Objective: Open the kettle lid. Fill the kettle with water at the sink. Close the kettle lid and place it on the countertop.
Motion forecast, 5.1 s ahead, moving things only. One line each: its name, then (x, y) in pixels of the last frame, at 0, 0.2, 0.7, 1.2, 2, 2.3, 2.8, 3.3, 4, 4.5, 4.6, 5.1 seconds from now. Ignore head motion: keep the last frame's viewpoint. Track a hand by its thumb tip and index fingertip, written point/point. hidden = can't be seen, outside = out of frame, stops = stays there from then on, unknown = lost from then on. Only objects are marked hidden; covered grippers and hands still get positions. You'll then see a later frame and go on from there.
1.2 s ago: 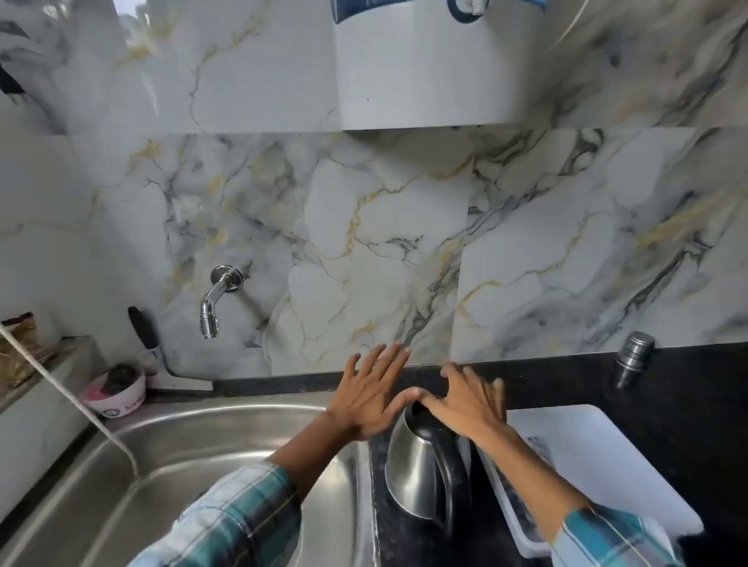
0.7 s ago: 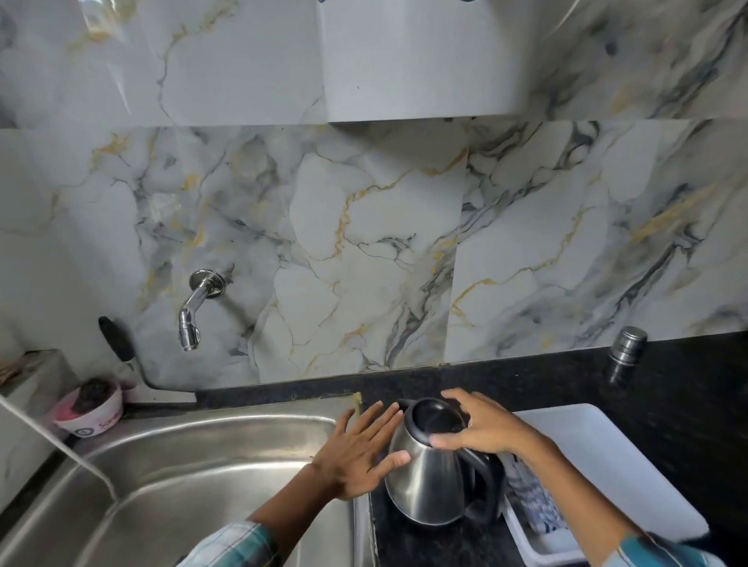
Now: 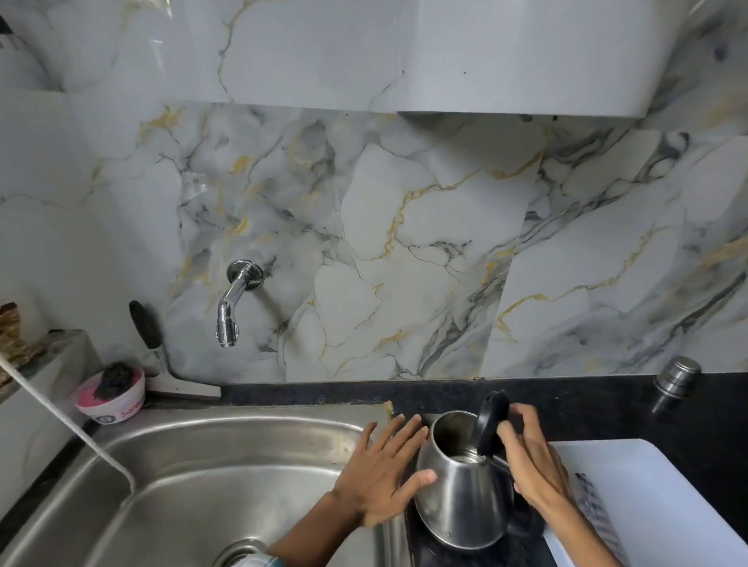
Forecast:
steel kettle with black lid and handle: (463, 484) (405, 461) (236, 421) (229, 415) (229, 437) (233, 426) (234, 433) (257, 457) (487, 520) (527, 529) (539, 531) (514, 516)
checkered cloth: (596, 514) (596, 514) (596, 514) (596, 514) (596, 514) (596, 514) (596, 514) (596, 514) (596, 514) (596, 514) (580, 525) (570, 517)
left hand: (429, 469)/(423, 421) (318, 407)/(316, 367) (237, 334)/(222, 345) (233, 337)/(240, 334) (234, 316)/(226, 279) (231, 318)/(240, 322) (225, 325)/(244, 329) (244, 322)/(226, 336) (479, 501)/(459, 449) (522, 503)/(479, 451) (549, 510)/(494, 451) (498, 536)/(478, 441)
right hand: (496, 420)/(503, 417) (448, 391)/(452, 392) (281, 346)/(297, 356) (268, 338)/(281, 345) (265, 343)/(278, 354) (274, 343)/(284, 352) (273, 345)/(284, 359) (310, 366)/(325, 385) (535, 461)/(537, 481) (580, 491)/(576, 498) (614, 513)/(613, 516) (585, 510)/(584, 518)

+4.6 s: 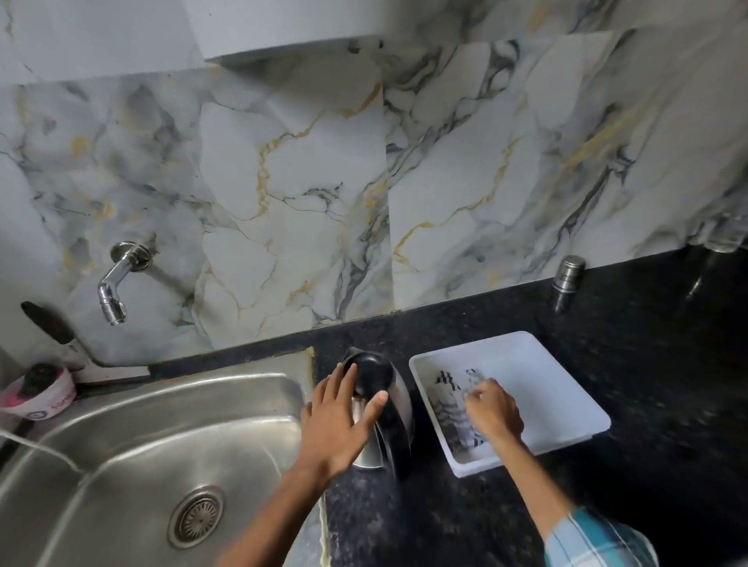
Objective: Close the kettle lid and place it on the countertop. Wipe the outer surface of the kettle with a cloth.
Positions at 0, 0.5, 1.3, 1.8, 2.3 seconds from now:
steel kettle with black lid and handle: (376, 412) (372, 408) (346, 396) (349, 393) (351, 393)
checkered cloth: (459, 408) (457, 405) (362, 374) (374, 381) (361, 353)
left hand: (382, 393)/(352, 360) (355, 424)/(350, 357) (339, 356)/(333, 340) (332, 355)/(314, 345) (331, 359)/(310, 347)
right hand: (470, 390)/(475, 393) (456, 395)/(460, 402) (377, 376)/(380, 355) (384, 370)/(377, 362) (370, 343)/(357, 344)

